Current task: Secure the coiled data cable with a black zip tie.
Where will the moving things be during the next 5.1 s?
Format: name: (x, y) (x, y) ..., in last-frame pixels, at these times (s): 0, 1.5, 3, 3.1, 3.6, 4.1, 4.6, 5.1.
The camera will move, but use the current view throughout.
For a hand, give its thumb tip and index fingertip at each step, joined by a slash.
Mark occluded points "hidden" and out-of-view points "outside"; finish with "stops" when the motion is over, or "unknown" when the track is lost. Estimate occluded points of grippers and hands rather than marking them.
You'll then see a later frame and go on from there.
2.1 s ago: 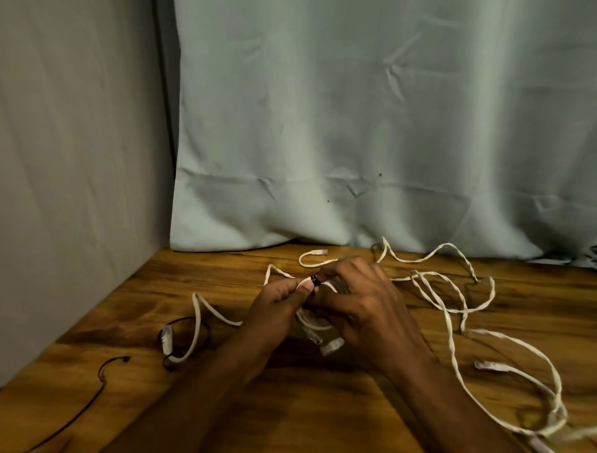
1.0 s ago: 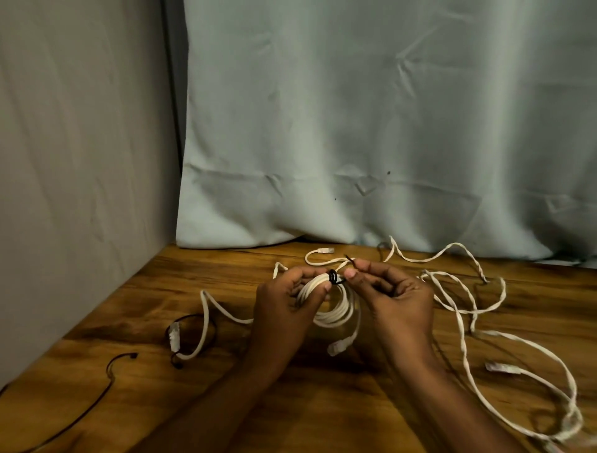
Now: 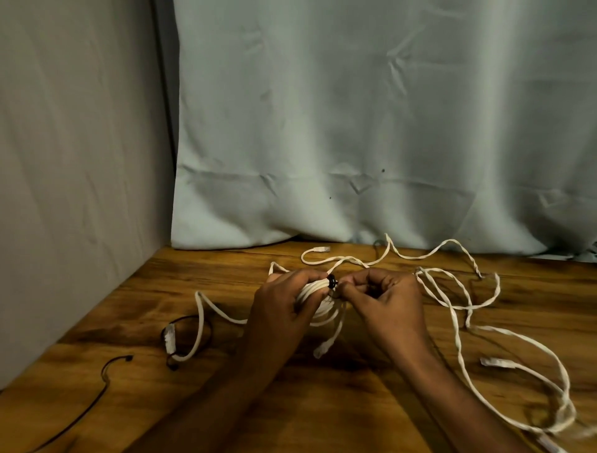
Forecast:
coiled white data cable: (321, 301) (319, 297) (323, 306) (321, 307) (321, 300) (310, 289) (323, 279) (325, 280)
black zip tie: (332, 281) (332, 280) (343, 291) (340, 289) (324, 276) (309, 264) (328, 257) (325, 257)
left hand: (325, 288)/(327, 272) (326, 283)/(324, 274) (333, 306)/(343, 281) (336, 305)/(345, 281) (332, 299)/(338, 274) (302, 272)/(302, 256) (307, 273)/(305, 249) (310, 288)/(308, 278)
right hand: (340, 287)/(337, 285) (342, 284)/(340, 290) (338, 296)/(352, 313) (336, 294)/(356, 318) (328, 292)/(338, 313) (329, 295)/(320, 281) (336, 291)/(335, 275) (345, 284)/(346, 273)

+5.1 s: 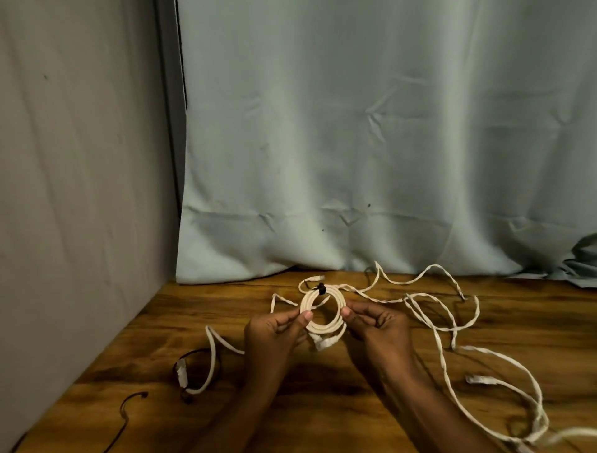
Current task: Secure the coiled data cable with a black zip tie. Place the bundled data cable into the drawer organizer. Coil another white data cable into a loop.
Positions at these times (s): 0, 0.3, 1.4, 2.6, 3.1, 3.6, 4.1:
coiled white data cable: (323, 310) (359, 326) hidden hidden hidden hidden hidden
black zip tie: (322, 289) (357, 301) hidden hidden hidden hidden hidden
twisted white data cable: (448, 329) (448, 329) (448, 329) (448, 329) (448, 329) (422, 326) (416, 342)
left hand: (309, 318)/(307, 309) (350, 339)/(339, 330) unknown
right hand: (341, 314)/(341, 303) (381, 333)/(383, 317) unknown

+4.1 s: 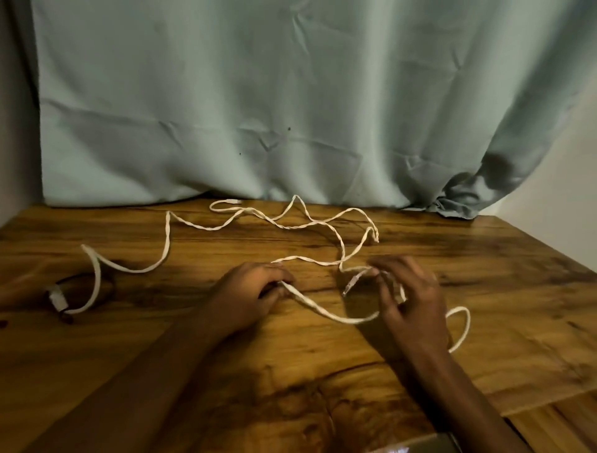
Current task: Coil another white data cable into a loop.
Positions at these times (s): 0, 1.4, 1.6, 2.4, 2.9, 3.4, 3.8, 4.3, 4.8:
twisted white data cable: (215, 228) (204, 228) (203, 227) (198, 225) (190, 224) (266, 220) (214, 225) (282, 216) (305, 215)
twisted white data cable: (322, 262) (322, 232) (313, 222) (333, 214) (400, 227) (391, 256) stops
left hand: (287, 289)/(296, 279) (270, 243)/(282, 253) (257, 235)/(269, 242) (289, 228)/(300, 232) (387, 232)/(378, 240) (245, 228)/(238, 207) (158, 239)/(158, 232) (211, 258)/(216, 248) (116, 235)/(128, 231)
right hand: (379, 274)/(371, 261) (362, 281)/(358, 286) (360, 283)/(357, 285) (332, 306)/(331, 306) (331, 305)/(330, 302) (327, 305)/(334, 305) (318, 259)/(321, 252) (213, 267)/(202, 258) (227, 265)/(218, 259)

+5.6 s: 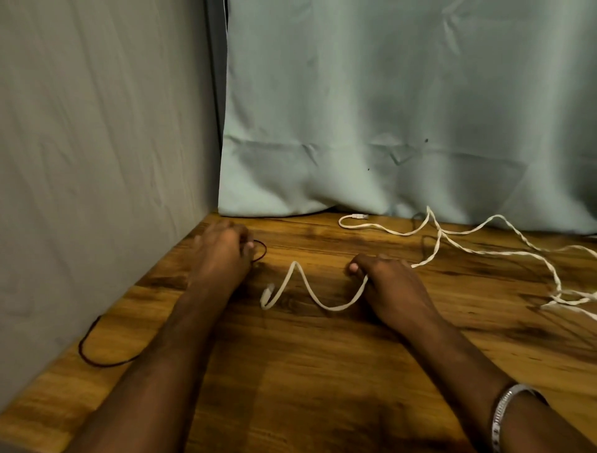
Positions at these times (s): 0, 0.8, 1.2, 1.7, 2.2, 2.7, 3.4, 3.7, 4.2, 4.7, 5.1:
twisted white data cable: (441, 235) (453, 246) (430, 251) (427, 251) (425, 250) (432, 250) (434, 258) (392, 261) (425, 272) (433, 270) (435, 289)
left hand: (252, 241)/(250, 241) (305, 221)/(317, 229) (301, 224)/(311, 229) (321, 248)/(333, 265) (306, 225)/(315, 232) (337, 244)/(352, 272) (325, 226)/(343, 233) (292, 210)/(303, 218) (325, 250)/(328, 274) (335, 252)/(344, 271) (337, 250)/(337, 271)
right hand: (357, 275)/(345, 269) (367, 258)/(368, 244) (323, 276)/(316, 279) (353, 240)/(350, 260) (351, 243)/(348, 266) (361, 237)/(359, 260) (363, 241)/(347, 251) (323, 307)/(303, 255) (324, 279)/(319, 265) (340, 255)/(335, 248) (341, 255)/(337, 258)

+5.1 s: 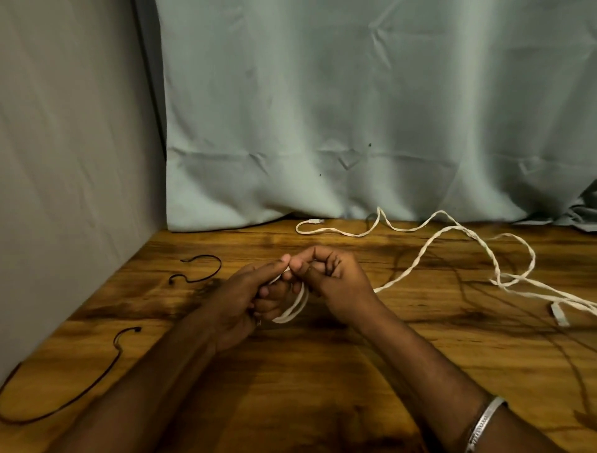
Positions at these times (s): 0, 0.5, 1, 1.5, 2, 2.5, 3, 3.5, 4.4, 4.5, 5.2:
twisted white data cable: (382, 288) (320, 323) (321, 319) (258, 265) (267, 262) (291, 290) (295, 309) (311, 311) (236, 262) (242, 265) (278, 272)
left hand: (288, 259)/(288, 280) (287, 249)/(276, 270) (289, 249)/(282, 274) (225, 227)/(227, 246) (254, 235)/(260, 258) (281, 252)/(283, 288) (287, 245)/(285, 286) (300, 254)/(293, 283) (208, 230)/(206, 249) (225, 232)/(224, 255) (280, 255)/(284, 282)
right hand: (293, 264)/(289, 267) (292, 252)/(282, 250) (297, 246)/(299, 245) (274, 306)/(257, 289) (269, 309)/(244, 285) (271, 284)/(272, 279) (290, 259)/(286, 266) (301, 247)/(305, 247) (263, 321)/(247, 312) (258, 321)/(241, 315) (248, 317)/(243, 315)

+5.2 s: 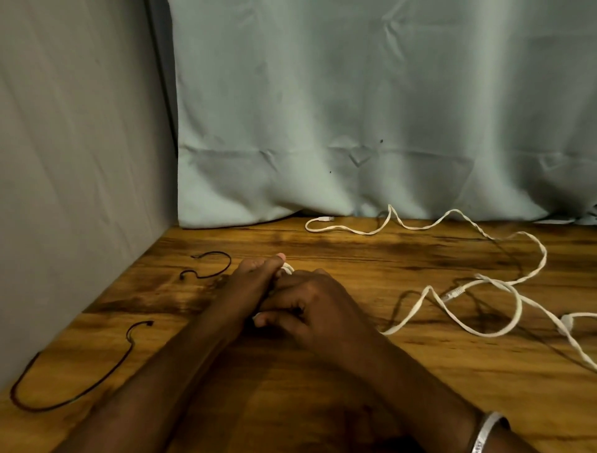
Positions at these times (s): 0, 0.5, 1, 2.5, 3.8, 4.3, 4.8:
twisted white data cable: (287, 270) (291, 306) (298, 312) (302, 296) (298, 276) (304, 313) (301, 285)
left hand: (290, 253)/(293, 280) (297, 266)/(277, 290) (299, 246)/(304, 294) (299, 251)/(299, 281) (285, 248)/(291, 286) (308, 252)/(306, 294) (291, 238)/(287, 273)
right hand: (258, 314)/(252, 312) (280, 281)/(287, 273) (295, 258)/(295, 254) (308, 256)/(301, 260) (287, 279)/(293, 270) (301, 267)/(294, 254) (310, 252)/(298, 254)

